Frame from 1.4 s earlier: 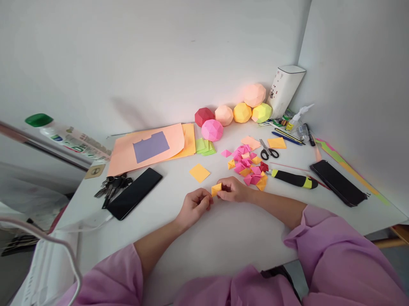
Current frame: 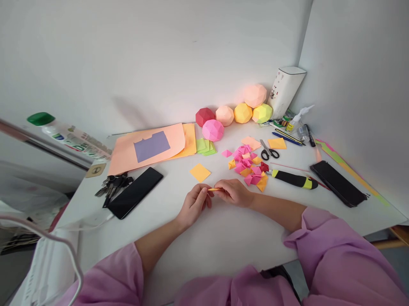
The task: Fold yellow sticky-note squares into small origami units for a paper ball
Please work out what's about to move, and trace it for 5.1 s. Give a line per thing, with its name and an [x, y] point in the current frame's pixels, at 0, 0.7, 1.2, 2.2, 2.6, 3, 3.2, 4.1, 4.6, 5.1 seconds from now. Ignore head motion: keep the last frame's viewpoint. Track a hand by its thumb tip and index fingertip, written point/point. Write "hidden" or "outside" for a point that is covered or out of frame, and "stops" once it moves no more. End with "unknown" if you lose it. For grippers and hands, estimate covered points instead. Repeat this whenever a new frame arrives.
small folded yellow origami unit: [213, 190] [213, 190] [212, 188] [229, 168] stops
yellow sticky-note square: [200, 173] [200, 173] [200, 173] [200, 173] [200, 173] [200, 173] [200, 173] [200, 173] [206, 174] [208, 185]
left hand: [206, 188]/[211, 195] [208, 188]/[211, 195] [208, 187]/[210, 195] [212, 193]/[212, 201] [210, 194]/[212, 184] [219, 206]/[210, 186] [220, 210]/[212, 188] [280, 257]/[289, 274] [205, 185]/[209, 175] [208, 194]/[213, 179]
right hand: [217, 191]/[217, 193] [216, 191]/[214, 193] [217, 189]/[215, 192] [218, 189]/[212, 189] [218, 188]/[211, 188] [221, 186]/[212, 188] [221, 185]/[212, 188] [222, 184]/[214, 188] [222, 185]/[214, 186] [219, 185]/[211, 185]

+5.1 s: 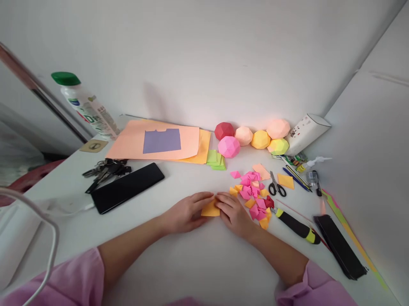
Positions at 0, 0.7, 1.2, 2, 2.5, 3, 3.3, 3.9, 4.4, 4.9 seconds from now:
left hand: [205, 216]/[216, 200] [206, 199]/[215, 202] [214, 213]/[213, 217] [214, 212]/[207, 218] [215, 211]/[211, 223] [215, 215]/[213, 209] [215, 217]/[213, 220] stops
right hand: [220, 209]/[211, 206] [223, 217]/[217, 216] [218, 213]/[217, 207] [218, 221]/[213, 224] [217, 219]/[215, 218] [216, 213]/[215, 217] [217, 213]/[215, 216] [217, 212]/[215, 207] stops

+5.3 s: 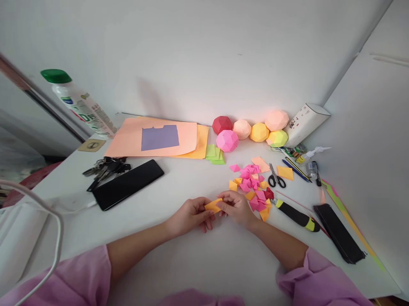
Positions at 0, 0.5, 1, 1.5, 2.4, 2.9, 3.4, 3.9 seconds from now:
left hand: [217, 211]/[214, 213] [216, 211]/[215, 211] [216, 211]/[218, 209] [217, 212]/[218, 208] [217, 216]/[212, 220] [218, 216]/[210, 220] [216, 219]/[211, 223] [216, 213]/[211, 214]
right hand: [217, 203]/[217, 198] [217, 201]/[218, 202] [217, 202]/[219, 204] [217, 202]/[219, 204] [219, 206]/[220, 207] [217, 216]/[218, 209] [218, 218]/[214, 201] [219, 207]/[220, 193]

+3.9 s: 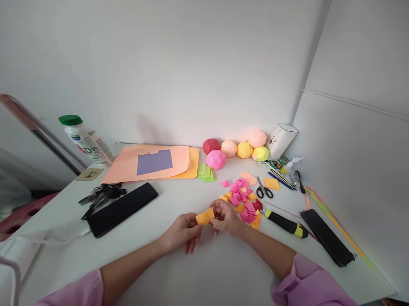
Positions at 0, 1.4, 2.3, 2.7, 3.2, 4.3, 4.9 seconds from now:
left hand: [207, 226]/[202, 229] [207, 221]/[200, 229] [205, 220]/[207, 219] [203, 217]/[207, 218] [204, 216]/[206, 218] [203, 215]/[204, 217] [206, 219]/[204, 224]
right hand: [210, 221]/[210, 208] [209, 218]/[210, 220] [208, 219]/[207, 216] [208, 219]/[207, 216] [209, 221]/[207, 215] [208, 225]/[206, 226] [207, 221]/[209, 223]

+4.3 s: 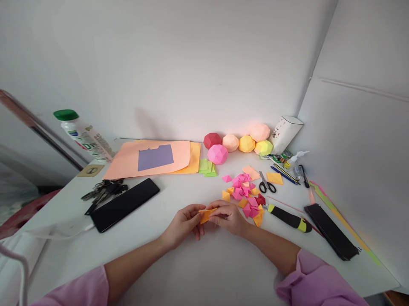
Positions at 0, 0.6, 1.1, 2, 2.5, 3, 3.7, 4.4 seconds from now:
left hand: [206, 211]/[206, 212] [208, 214]/[207, 219] [210, 216]/[206, 222] [210, 216]/[205, 223] [210, 218]/[209, 222] [211, 219]/[210, 220] [210, 217]/[205, 223] [212, 218]/[205, 224]
right hand: [210, 220]/[208, 221] [210, 216]/[211, 218] [210, 217]/[211, 217] [209, 215]/[211, 211] [210, 214]/[211, 211] [209, 215]/[211, 211] [210, 216]/[212, 212] [211, 214]/[212, 208]

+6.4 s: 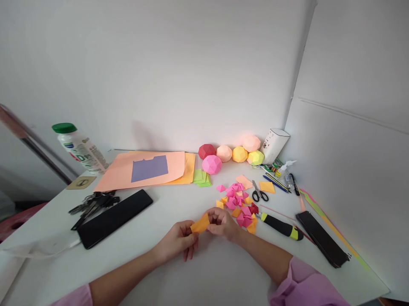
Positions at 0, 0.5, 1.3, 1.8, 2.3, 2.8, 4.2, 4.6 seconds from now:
left hand: [203, 235]/[197, 237] [202, 228]/[193, 235] [198, 222]/[187, 222] [198, 222]/[199, 216] [199, 225]/[197, 230] [197, 220]/[195, 231] [199, 231]/[204, 217] [199, 232]/[205, 218]
right hand: [206, 230]/[204, 218] [209, 226]/[206, 218] [206, 225]/[204, 217] [209, 224]/[203, 214] [207, 226]/[212, 230] [205, 228]/[211, 232] [204, 228]/[211, 233] [203, 231]/[209, 234]

